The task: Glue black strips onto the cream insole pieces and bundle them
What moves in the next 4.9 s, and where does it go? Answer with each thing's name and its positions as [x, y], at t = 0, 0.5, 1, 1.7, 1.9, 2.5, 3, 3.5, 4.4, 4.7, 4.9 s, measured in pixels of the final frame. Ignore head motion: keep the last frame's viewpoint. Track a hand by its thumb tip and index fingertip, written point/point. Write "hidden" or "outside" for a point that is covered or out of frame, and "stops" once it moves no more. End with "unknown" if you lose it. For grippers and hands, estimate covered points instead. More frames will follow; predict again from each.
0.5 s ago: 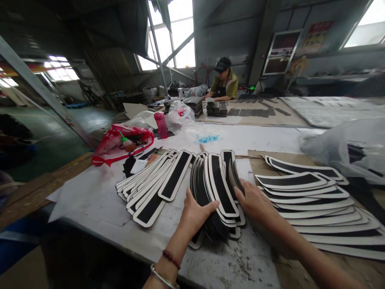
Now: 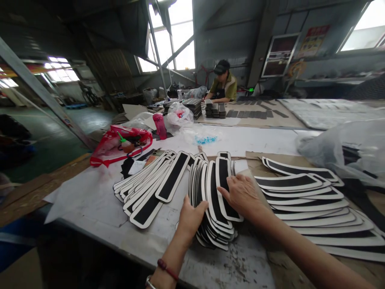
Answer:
stack of cream insole pieces with black strips: [214, 201] [220, 202] [231, 214] [212, 229] [214, 226] [215, 224] [205, 226] [207, 233] [204, 233] [202, 235] [201, 235]
left hand: [207, 202]/[199, 193] [230, 216]/[208, 200] [246, 252]/[234, 224] [158, 220]/[161, 212] [173, 199]/[175, 192] [190, 206]/[183, 199] [172, 209]/[170, 204] [167, 210]/[171, 205] [167, 211]/[169, 205] [166, 210]/[166, 201] [166, 211]/[166, 205]
right hand: [218, 188]/[228, 187] [207, 198]/[218, 190] [224, 205]/[227, 190] [210, 240]/[199, 210] [211, 238]/[199, 208] [249, 240]/[237, 197] [236, 230]/[238, 193] [244, 212]/[241, 205] unknown

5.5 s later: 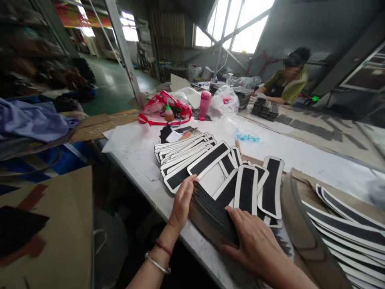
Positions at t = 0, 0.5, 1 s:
stack of cream insole pieces with black strips: [226, 229] [230, 236] [233, 231]
left hand: [189, 181]/[196, 175] [194, 185]/[202, 181] [210, 194]/[209, 188]
right hand: [227, 246]/[225, 212] [233, 241]/[229, 216] [265, 237]/[263, 206]

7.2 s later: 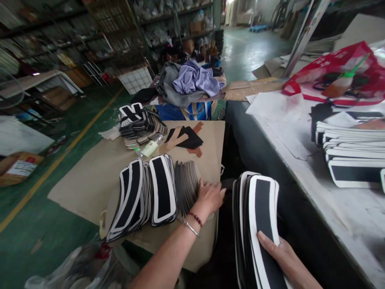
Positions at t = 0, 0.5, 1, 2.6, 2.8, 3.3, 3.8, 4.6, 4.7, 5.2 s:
stack of cream insole pieces with black strips: [259, 233] [236, 210] [204, 194] hidden hidden hidden hidden hidden hidden hidden
stack of cream insole pieces with black strips: [354, 153] [354, 153] [354, 153] [354, 153] [354, 153] [354, 155] [381, 169] outside outside [362, 161]
left hand: [224, 192]/[222, 192] [198, 198]/[196, 204] [191, 204]/[191, 204] [255, 182]/[261, 167] [338, 154]/[342, 128] [373, 146]/[340, 126] outside/[376, 146] outside [372, 159]/[368, 135] [355, 165]/[359, 141]
right hand: [256, 230]/[249, 228] [231, 204]/[230, 203] [200, 191]/[205, 190] [349, 184]/[343, 182] outside outside outside outside outside outside

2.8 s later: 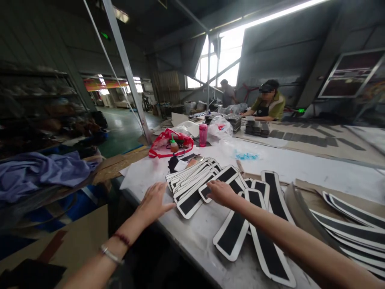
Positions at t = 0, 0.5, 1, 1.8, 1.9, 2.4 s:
stack of cream insole pieces with black strips: [192, 185] [193, 187] [202, 190] [204, 180] [198, 181] [193, 192]
left hand: [172, 204]/[168, 184] [191, 181]/[179, 174] [196, 186]/[190, 182] [199, 192]/[194, 179] [188, 194]/[185, 178] [187, 202]/[185, 183]
right hand: [208, 196]/[206, 187] [216, 201]/[209, 184] [215, 197]/[210, 183] [217, 179]/[215, 173] [222, 165]/[224, 159] [201, 172]/[203, 176]

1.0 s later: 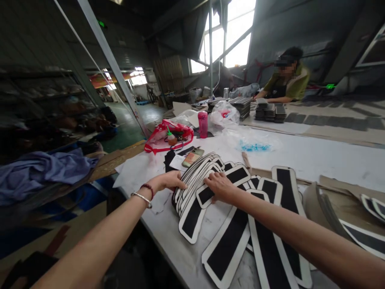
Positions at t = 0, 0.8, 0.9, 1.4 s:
stack of cream insole pieces with black strips: [196, 191] [196, 181] [190, 182] [185, 194]
left hand: [186, 188]/[181, 183] [188, 197]/[185, 180] [176, 199]/[174, 179] [174, 208]/[174, 184]
right hand: [211, 200]/[205, 183] [209, 183]/[207, 174] [217, 163]/[221, 155] [192, 172]/[196, 175]

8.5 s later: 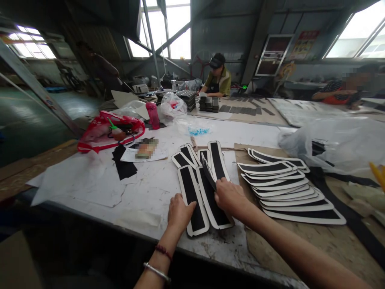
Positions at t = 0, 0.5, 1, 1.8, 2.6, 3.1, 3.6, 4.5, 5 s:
loose bunch of cream insole pieces with black strips: [202, 193] [199, 191] [189, 190] [195, 185] [181, 211] [159, 163] [174, 180] [188, 196] hidden
thin stack of brown-backed insole pieces: [214, 183] [208, 188] [186, 196] [191, 184] [180, 207] [156, 163] [174, 180] [188, 196] hidden
right hand: [218, 191]/[218, 189] [213, 211]/[211, 191] [189, 228]/[187, 205] [201, 162]/[203, 164] [182, 196]/[185, 190] [170, 187]/[178, 161] [176, 185]/[178, 169] [162, 178]/[156, 155] unknown

